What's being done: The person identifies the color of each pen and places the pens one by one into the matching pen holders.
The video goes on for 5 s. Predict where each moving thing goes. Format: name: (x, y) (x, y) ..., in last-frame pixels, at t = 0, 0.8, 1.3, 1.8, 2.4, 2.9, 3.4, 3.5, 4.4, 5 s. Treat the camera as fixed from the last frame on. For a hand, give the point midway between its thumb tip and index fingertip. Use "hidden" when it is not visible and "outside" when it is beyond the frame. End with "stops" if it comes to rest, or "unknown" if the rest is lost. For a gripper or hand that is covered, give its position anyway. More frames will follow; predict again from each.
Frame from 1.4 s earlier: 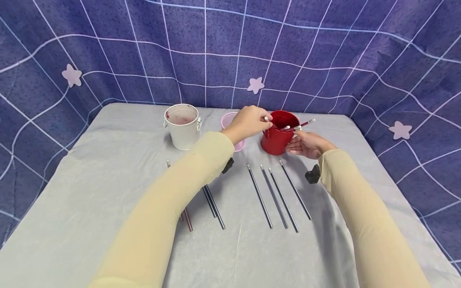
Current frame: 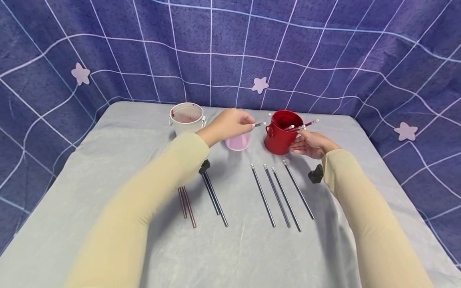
red pencil with white eraser: (181, 200) (181, 200) (181, 200) (177, 190) (175, 188) (186, 188) (197, 181) (197, 177) (221, 118) (204, 76)
red pencil with white eraser: (188, 203) (188, 203) (188, 203) (188, 203) (174, 205) (186, 203) (199, 199) stops
left hand: (249, 124) (200, 132) (167, 164) (166, 169) (174, 174) (182, 174) (190, 167) (191, 162) (212, 106) (195, 67)

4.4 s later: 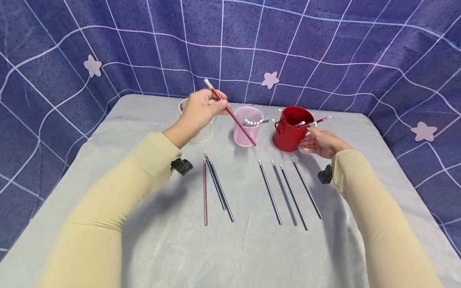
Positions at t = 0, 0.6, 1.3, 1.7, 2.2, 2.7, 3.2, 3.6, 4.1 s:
red pencil with white eraser: (231, 113) (216, 70) (263, 100) (272, 102) (282, 114) (284, 117) stops
left hand: (222, 101) (207, 60) (252, 93) (262, 97) (273, 108) (276, 112) (275, 106) (257, 103) (233, 109)

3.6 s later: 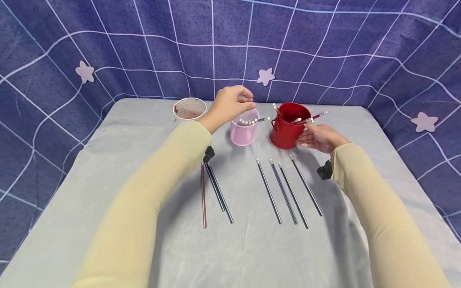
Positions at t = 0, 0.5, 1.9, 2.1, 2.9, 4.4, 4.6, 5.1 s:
red pencil with white eraser: (204, 194) (204, 194) (203, 195) (203, 195) (200, 176) (201, 106) (215, 110) (243, 108)
left hand: (249, 101) (226, 109) (196, 185) (197, 185) (197, 172) (203, 108) (215, 110) (242, 108)

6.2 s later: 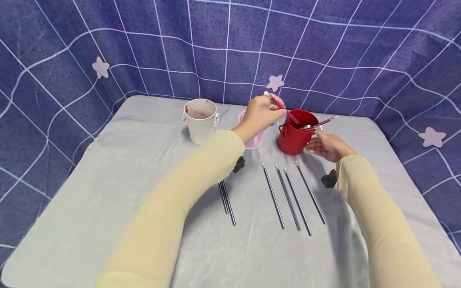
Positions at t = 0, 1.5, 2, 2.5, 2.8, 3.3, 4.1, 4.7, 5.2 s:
red pencil with white eraser: (284, 109) (292, 118) (291, 121) (289, 120) (290, 116) (294, 124) stops
left hand: (279, 111) (288, 118) (287, 114) (279, 112) (282, 115) (272, 113) (229, 110) (190, 113) (202, 145)

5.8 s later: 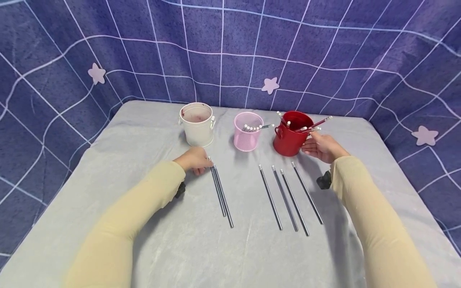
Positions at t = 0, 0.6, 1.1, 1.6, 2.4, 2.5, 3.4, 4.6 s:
dark blue pencil with white eraser: (217, 187) (208, 190) (206, 186) (203, 165) (163, 70) (158, 60) (184, 82) (188, 112)
left hand: (204, 167) (205, 170) (202, 164) (198, 143) (143, 63) (136, 54) (169, 72) (182, 111)

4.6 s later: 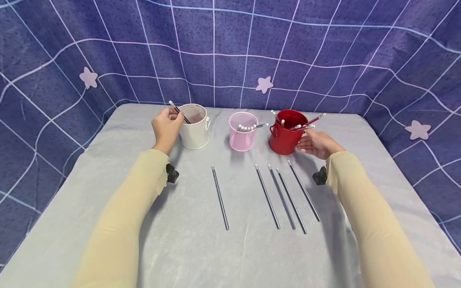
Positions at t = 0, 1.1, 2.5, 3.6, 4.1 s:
dark blue pencil with white eraser: (220, 198) (220, 198) (217, 198) (203, 149) (173, 98)
left hand: (175, 113) (180, 140) (215, 187) (197, 144) (170, 98)

